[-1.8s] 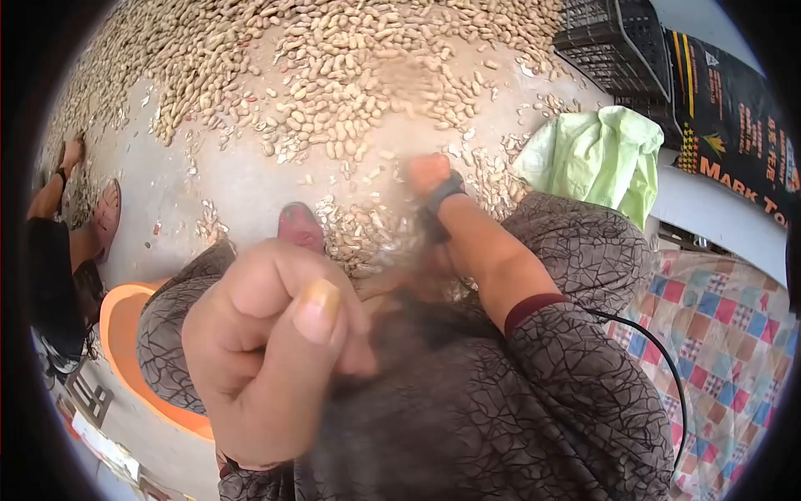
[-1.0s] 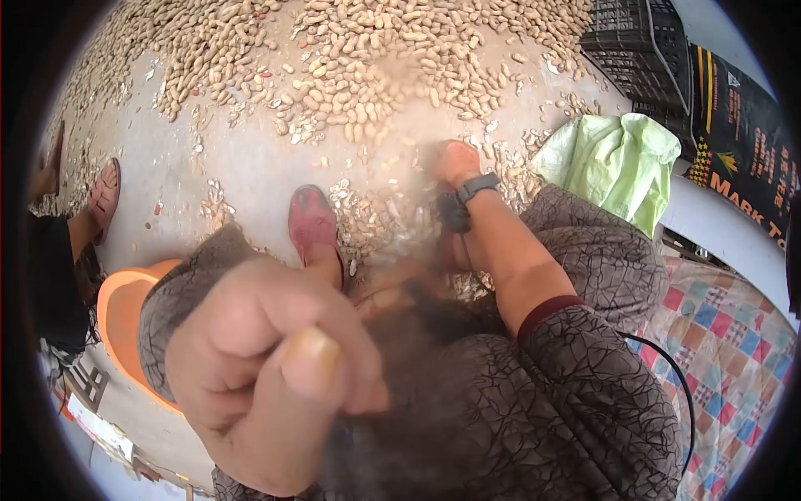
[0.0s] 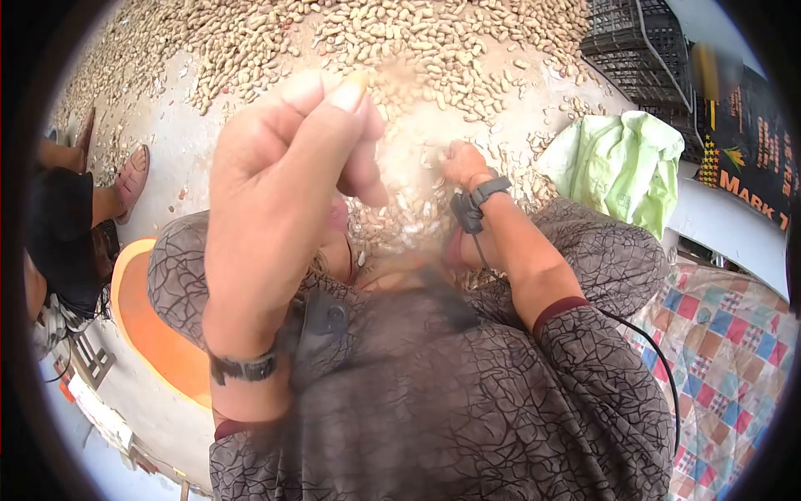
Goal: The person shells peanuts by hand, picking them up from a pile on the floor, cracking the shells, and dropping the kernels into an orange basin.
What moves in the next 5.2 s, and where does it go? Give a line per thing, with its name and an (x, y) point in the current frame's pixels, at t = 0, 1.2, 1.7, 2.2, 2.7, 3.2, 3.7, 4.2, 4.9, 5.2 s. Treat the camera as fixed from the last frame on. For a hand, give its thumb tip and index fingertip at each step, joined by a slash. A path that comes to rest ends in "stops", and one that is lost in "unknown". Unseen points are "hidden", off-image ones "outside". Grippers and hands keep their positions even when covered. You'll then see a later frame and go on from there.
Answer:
peanut in shell: (444, 153) (506, 172) (497, 165) (519, 189) (530, 205) (530, 196) (530, 189) hidden hidden hidden
left hand: (349, 98)/(369, 136) (508, 193)/(503, 179) (503, 186)/(498, 163) (510, 210)/(542, 178) (544, 255)/(572, 207) (538, 254)/(570, 187) (527, 243)/(546, 176) (472, 139)/(492, 134) (493, 159)/(518, 152) (461, 147)/(486, 138)
right hand: (445, 161)/(452, 155) (515, 181)/(516, 154) (530, 170)/(513, 158) (515, 210)/(503, 163) (516, 205)/(481, 166) (536, 206)/(487, 170) (513, 202)/(489, 185) (510, 195)/(491, 167) (513, 146)/(501, 172) (486, 144)/(483, 166)

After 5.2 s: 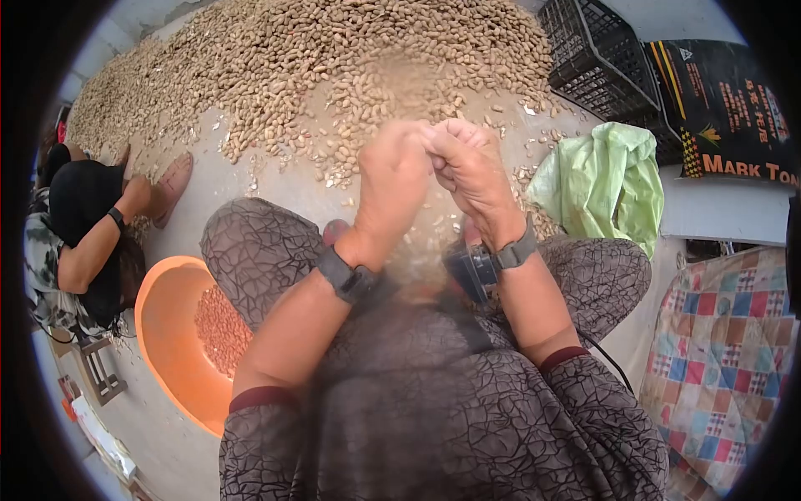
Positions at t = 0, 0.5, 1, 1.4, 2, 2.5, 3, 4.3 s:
peanut in shell: hidden (427, 134) (429, 137) (449, 144) (479, 167) hidden hidden hidden
left hand: (415, 138)/(433, 133) (410, 120)/(432, 126) (414, 124)/(430, 149) (440, 147)/(448, 151) (418, 129)/(425, 128) (433, 176)/(437, 179) (425, 217)/(417, 221) (406, 212)/(418, 229)
right hand: (427, 131)/(430, 147) (441, 132)/(435, 144) (435, 142)/(440, 150) (462, 132)/(455, 145) (485, 142)/(472, 157) (437, 194)/(434, 194) (427, 236)/(429, 231) (415, 236)/(421, 236)

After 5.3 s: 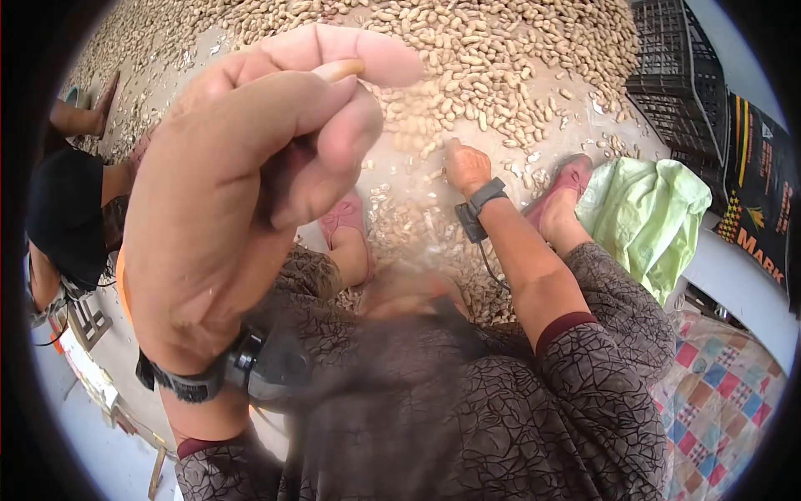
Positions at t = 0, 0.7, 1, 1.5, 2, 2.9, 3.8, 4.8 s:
handful of peanuts in shell: hidden hidden (445, 134) (448, 146) (436, 153) hidden (496, 219) (639, 381)
left hand: (412, 53)/(442, 72) (328, 20)/(375, 38) (327, 32)/(372, 48) (269, 46)/(330, 52) (296, 31)/(337, 52) (292, 39)/(325, 67) (525, 134)/(500, 143) (655, 289)/(634, 313)
right hand: (447, 162)/(451, 153) (435, 138)/(442, 135) (443, 141)/(450, 138) (454, 147)/(442, 144) (421, 160)/(429, 168) (445, 137)/(441, 145) (507, 176)/(480, 179) (670, 371)/(657, 370)

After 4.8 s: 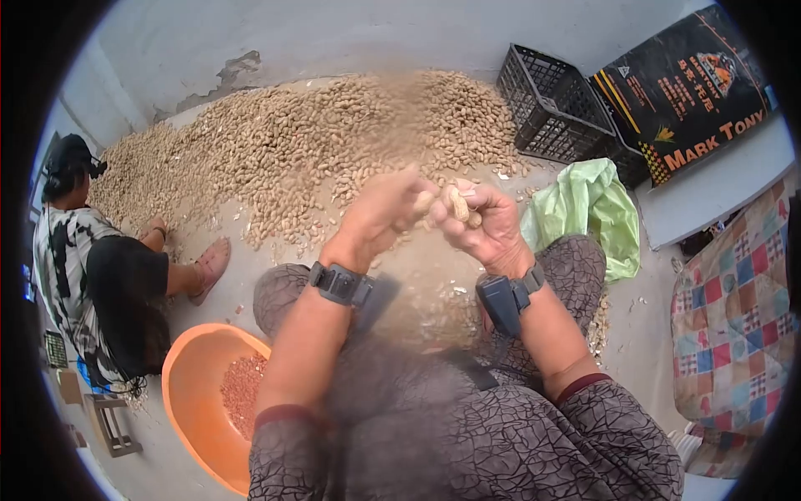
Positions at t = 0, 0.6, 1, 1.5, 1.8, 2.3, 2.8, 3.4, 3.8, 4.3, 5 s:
peanut in shell: hidden (394, 159) (409, 157) (446, 175) (457, 175) (461, 168) (449, 165) (458, 159) (461, 163) (464, 169) (455, 184)
left hand: (420, 174)/(432, 190) (386, 138)/(404, 143) (403, 132)/(414, 152) (438, 158)/(442, 182) (451, 174)/(453, 184) (451, 168)/(453, 174) (437, 167)/(444, 172) (462, 156)/(474, 155) (461, 172)/(479, 171) (459, 175)/(476, 170) (453, 186)/(465, 187)
right hand: (471, 191)/(455, 193) (458, 184)/(440, 185) (461, 185)/(443, 176) (449, 182)/(448, 181) (460, 177)/(460, 181) (464, 176)/(465, 175) (452, 170)/(451, 173) (456, 159)/(441, 160) (464, 161)/(448, 163) (457, 171)/(446, 172) (446, 192)/(444, 195)

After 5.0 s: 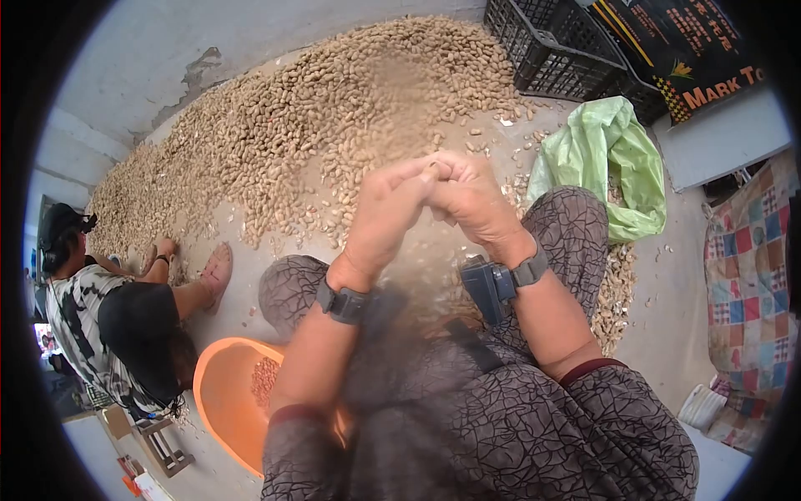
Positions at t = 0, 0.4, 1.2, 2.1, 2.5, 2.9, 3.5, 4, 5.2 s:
left hand: (429, 175)/(448, 169) (417, 153)/(430, 149) (406, 163)/(427, 154) (411, 150)/(428, 166) (433, 174)/(443, 181) (411, 161)/(431, 166) (461, 191)/(465, 195) (439, 174)/(444, 181) (425, 169)/(447, 187)
right hand: (420, 184)/(420, 186) (463, 141)/(457, 145) (423, 161)/(414, 171) (427, 185)/(433, 179) (448, 169)/(448, 172) (473, 177)/(470, 199) (460, 165)/(448, 193) (449, 188)/(453, 187) (431, 180)/(424, 186)

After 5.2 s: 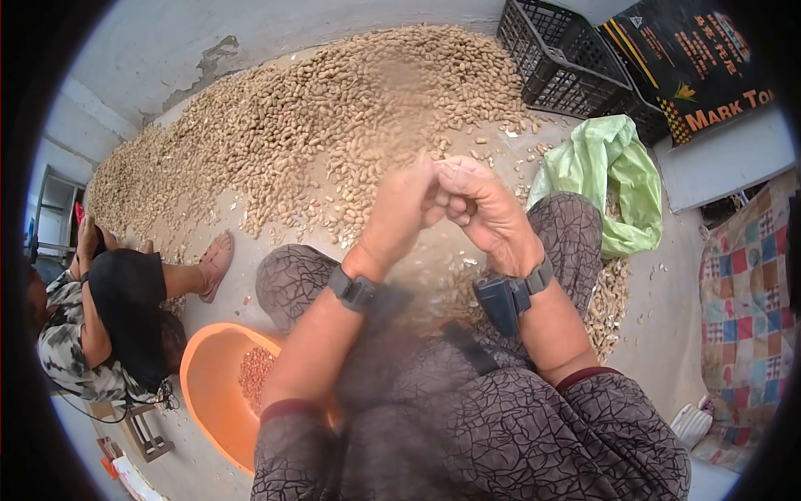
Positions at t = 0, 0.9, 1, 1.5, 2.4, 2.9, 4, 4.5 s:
peanut in shell: hidden (453, 151) (455, 154) (440, 144) (449, 164) (453, 176) (450, 177) (447, 194)
left hand: (437, 160)/(455, 180) (435, 152)/(456, 174) (430, 151)/(452, 184) (435, 148)/(455, 137) (449, 177)/(444, 177) (442, 174)/(444, 184) (441, 176)/(456, 180) (453, 201)/(464, 200)
right hand: (442, 170)/(434, 176) (445, 154)/(446, 169) (445, 157)/(453, 173) (444, 161)/(438, 167) (446, 190)/(454, 192) (449, 194)/(454, 200) (462, 176)/(457, 177) (468, 185)/(466, 184)

